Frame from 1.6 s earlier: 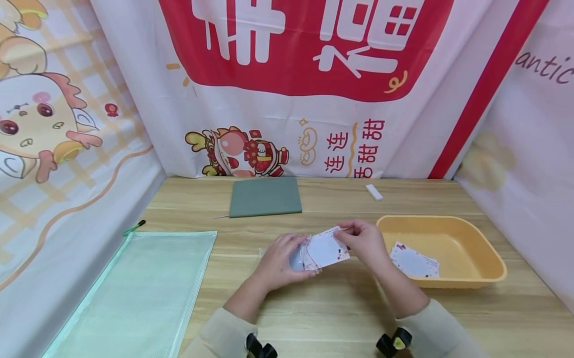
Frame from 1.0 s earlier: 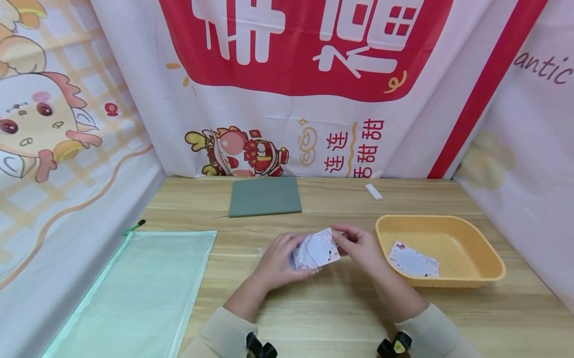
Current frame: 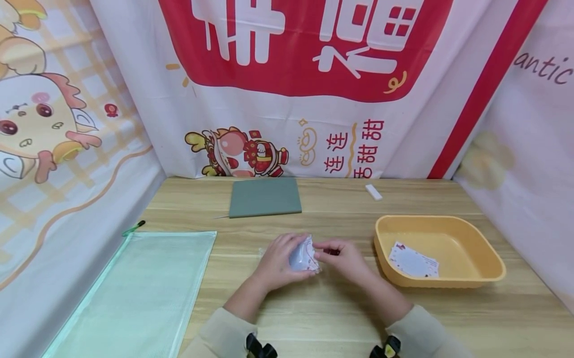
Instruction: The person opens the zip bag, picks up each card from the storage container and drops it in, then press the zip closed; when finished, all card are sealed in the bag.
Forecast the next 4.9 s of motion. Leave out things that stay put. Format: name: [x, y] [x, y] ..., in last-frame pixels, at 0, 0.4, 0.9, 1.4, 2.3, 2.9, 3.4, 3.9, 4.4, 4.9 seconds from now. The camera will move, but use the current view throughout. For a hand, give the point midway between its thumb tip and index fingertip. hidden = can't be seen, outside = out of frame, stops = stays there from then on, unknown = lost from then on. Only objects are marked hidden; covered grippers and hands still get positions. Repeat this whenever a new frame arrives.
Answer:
white card with decorated border: [413, 262] [413, 262] [413, 262] [413, 262] [411, 260] [427, 254] [407, 228] [368, 226] [337, 243] [326, 243]
right hand: [309, 250] [305, 251] [354, 232] [387, 240] [388, 248] [403, 234] [409, 213] [381, 218] [351, 231] [341, 235]

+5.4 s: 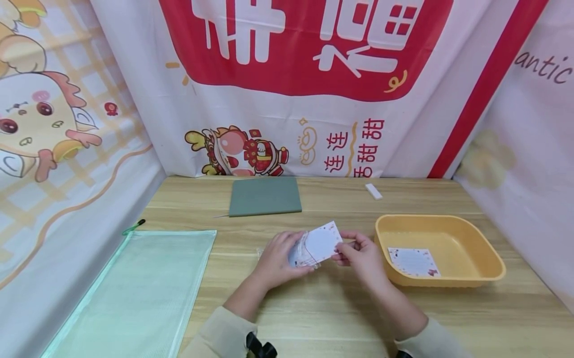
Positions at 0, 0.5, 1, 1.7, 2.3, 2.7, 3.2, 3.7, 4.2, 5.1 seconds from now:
white card with decorated border: [319, 245] [317, 245] [315, 247] [306, 253] [302, 257] hidden hidden hidden hidden hidden
white card with decorated border: [413, 262] [413, 262] [413, 262] [413, 262] [413, 262] [413, 262] [413, 262] [414, 262] [414, 260] [406, 237]
right hand: [334, 239] [333, 239] [330, 241] [316, 249] [305, 254] [334, 238] [395, 233] [412, 254] [413, 257] [412, 221]

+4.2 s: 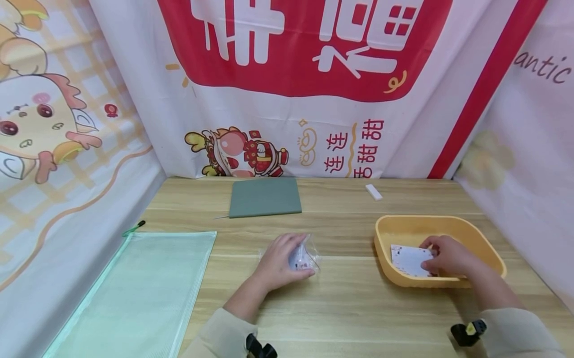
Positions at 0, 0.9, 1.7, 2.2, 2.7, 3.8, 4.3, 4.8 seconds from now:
white card with decorated border: [414, 261] [405, 237] [379, 228] [345, 235] [335, 246] [328, 246] [323, 247] [314, 250]
right hand: [413, 258] [412, 222] [392, 206] [356, 217] [346, 227] [335, 227] [330, 228] [327, 231]

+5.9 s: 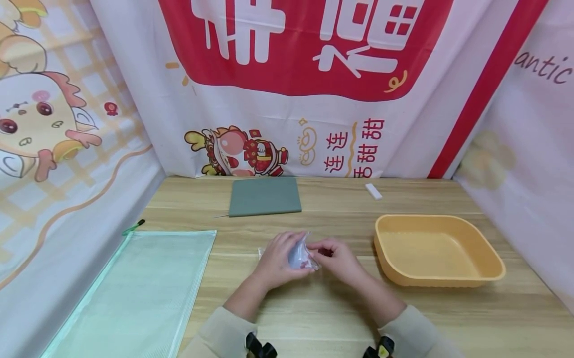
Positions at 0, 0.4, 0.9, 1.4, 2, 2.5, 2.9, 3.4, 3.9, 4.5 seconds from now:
clear zip bag: [296, 256] [294, 251] [295, 246] [300, 258] [314, 261] [313, 263] [314, 266] [315, 268] [312, 267] [308, 266]
white card with decorated border: [302, 256] [298, 251] [295, 247] [300, 261] [315, 269] [315, 271] [316, 273] [317, 275] [313, 274] [309, 274]
left hand: [306, 249] [303, 244] [296, 237] [291, 228] [292, 232] [292, 232] [295, 232] [296, 233] [292, 232] [286, 233]
right hand: [305, 250] [312, 243] [303, 247] [316, 234] [322, 228] [317, 226] [303, 234] [300, 236] [316, 238] [318, 234]

